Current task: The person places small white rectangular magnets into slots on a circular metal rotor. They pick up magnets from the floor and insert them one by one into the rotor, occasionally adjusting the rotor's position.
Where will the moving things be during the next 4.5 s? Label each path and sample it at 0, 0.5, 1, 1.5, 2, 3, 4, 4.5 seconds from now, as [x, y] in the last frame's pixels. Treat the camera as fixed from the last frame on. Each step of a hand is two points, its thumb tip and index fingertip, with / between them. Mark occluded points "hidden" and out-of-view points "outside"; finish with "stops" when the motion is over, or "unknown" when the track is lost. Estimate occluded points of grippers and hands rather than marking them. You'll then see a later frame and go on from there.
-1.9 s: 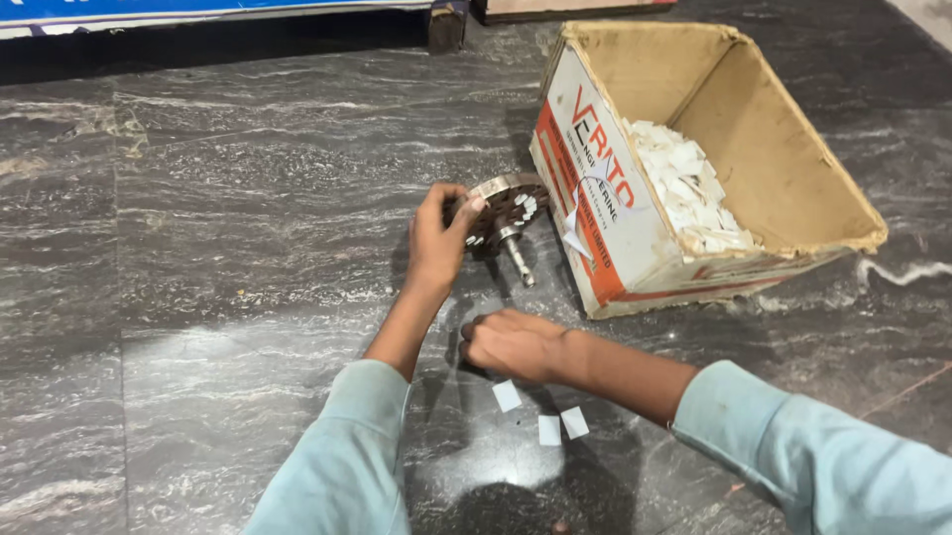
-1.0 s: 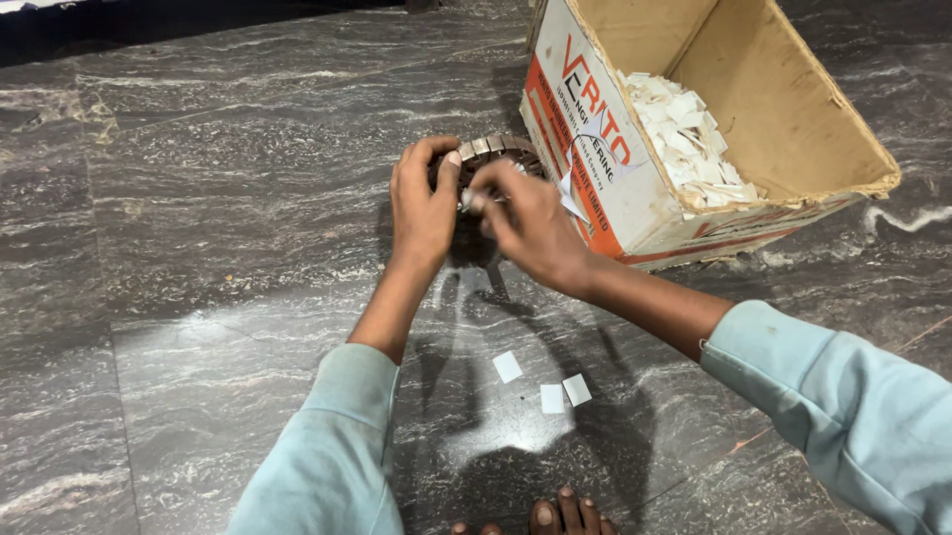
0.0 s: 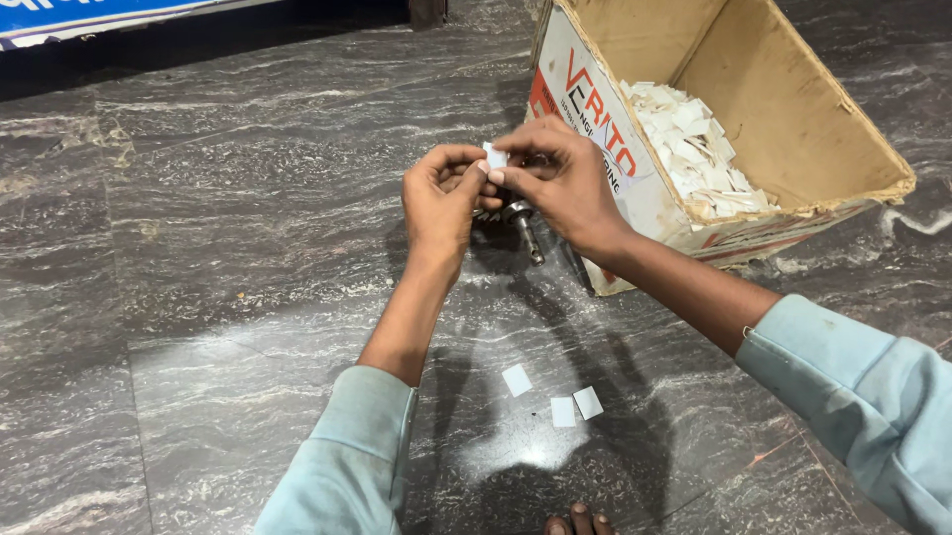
small white rectangular magnet: [495, 158] [500, 183] [498, 207] [501, 220] [504, 209] [490, 225] [501, 221] [516, 223]
left hand: [487, 151]/[491, 143] [489, 179]/[494, 167] [494, 199]/[489, 191] [489, 218]/[492, 206] [497, 196]/[492, 191] [483, 218]/[480, 214] [504, 210]/[504, 208] [514, 206]/[516, 206]
right hand: [484, 164]/[481, 141] [492, 175]/[488, 166] [501, 214]/[493, 188] [501, 211]/[494, 205] [506, 196]/[496, 195] [496, 244]/[481, 205] [503, 225]/[508, 220] [508, 217]/[502, 217]

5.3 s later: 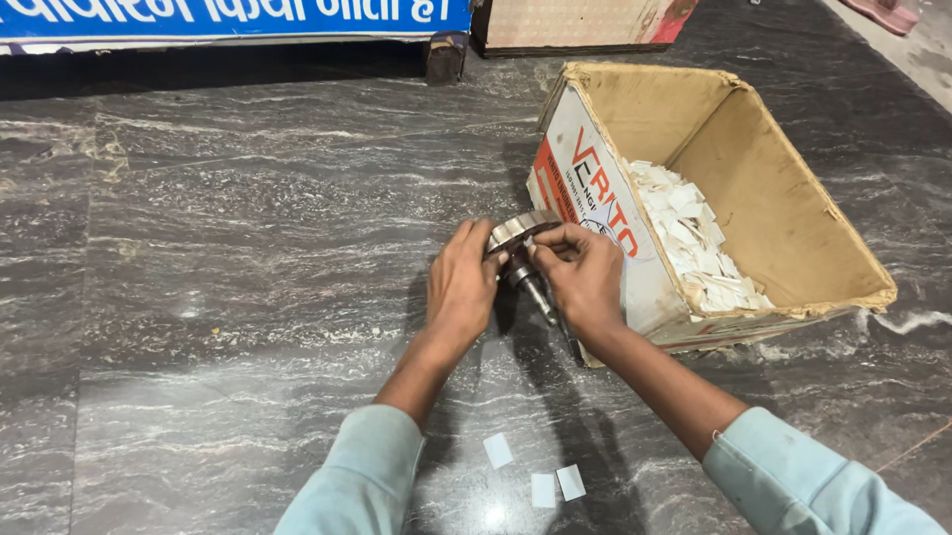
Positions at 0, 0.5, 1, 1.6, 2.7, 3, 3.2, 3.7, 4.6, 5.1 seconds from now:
circular slotted metal rotor with shaft: [518, 247] [515, 250] [510, 247] [494, 250] [499, 256] [501, 255] [501, 257] [500, 257] [504, 254] [482, 262]
small white rectangular magnet: [528, 245] [526, 250] [518, 242] [496, 249] [503, 258] [505, 257] [504, 256] hidden hidden hidden
left hand: [499, 255]/[492, 226] [486, 261]/[506, 219] [492, 257]/[495, 225] [490, 248]/[481, 225] [490, 254]/[495, 217] [505, 276]/[496, 221] [503, 264]/[490, 221] [507, 257]/[496, 224] [510, 253]/[500, 223] [470, 213]/[495, 214]
right hand: [531, 244]/[532, 237] [522, 245]/[521, 239] [520, 241]/[521, 235] [505, 240]/[509, 237] [511, 271]/[506, 204] [513, 266]/[509, 210] [513, 265]/[509, 217] [515, 259]/[512, 224] [525, 252]/[507, 202] [503, 260]/[470, 213]

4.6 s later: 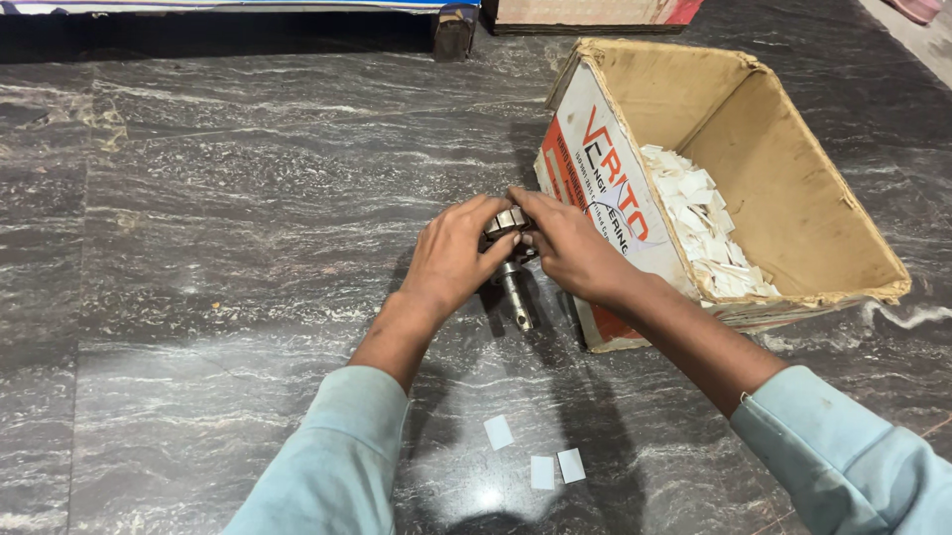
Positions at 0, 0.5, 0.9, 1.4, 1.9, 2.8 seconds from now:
circular slotted metal rotor with shaft: [509, 238] [487, 245] [481, 249] [478, 252] [479, 250] [487, 243]
left hand: [514, 237]/[505, 206] [474, 195]/[500, 197] [491, 202]/[499, 218] [491, 213]/[496, 218] [494, 210]/[500, 217] [477, 184]/[492, 203]
right hand: [529, 237]/[512, 185] [507, 244]/[475, 195] [500, 243]/[480, 192] [504, 247]/[479, 194] [504, 248]/[473, 198] [504, 240]/[478, 191]

